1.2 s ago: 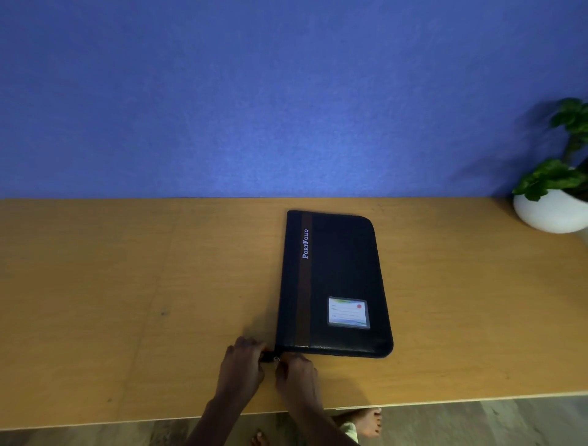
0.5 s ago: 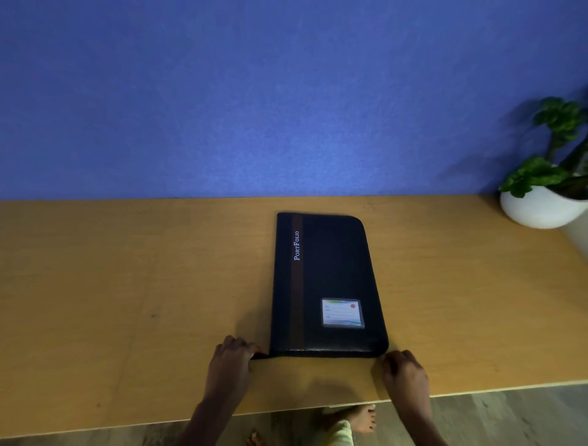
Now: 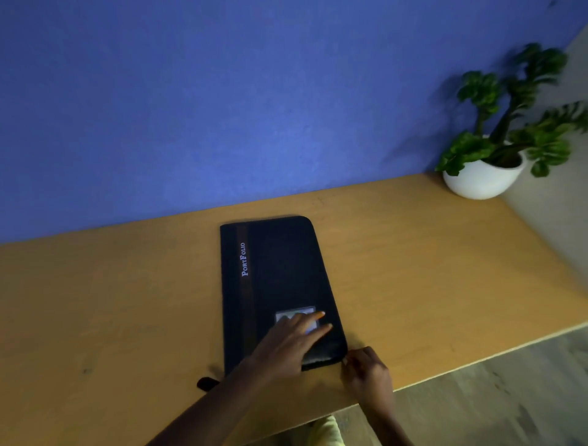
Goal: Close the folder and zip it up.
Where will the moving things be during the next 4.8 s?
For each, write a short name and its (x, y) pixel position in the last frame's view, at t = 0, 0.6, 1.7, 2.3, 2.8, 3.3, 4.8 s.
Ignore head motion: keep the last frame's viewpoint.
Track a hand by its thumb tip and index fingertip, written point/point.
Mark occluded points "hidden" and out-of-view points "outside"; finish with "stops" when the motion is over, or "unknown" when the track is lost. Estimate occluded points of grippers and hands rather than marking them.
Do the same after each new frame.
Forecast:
black zippered portfolio folder: (277, 290) (281, 287) (277, 265) (271, 260) (272, 260) (277, 259) (264, 294)
left hand: (307, 347)/(333, 317) (324, 307)/(350, 308) (308, 244)/(303, 229) (285, 220)/(279, 218) (271, 224)/(261, 215) (240, 241)/(216, 237) (209, 321)/(205, 316)
right hand: (348, 369)/(345, 363) (351, 347)/(351, 345) (317, 230)/(317, 233) (314, 218)/(313, 216) (276, 212)/(280, 211) (251, 214)/(253, 214) (315, 306)/(312, 296)

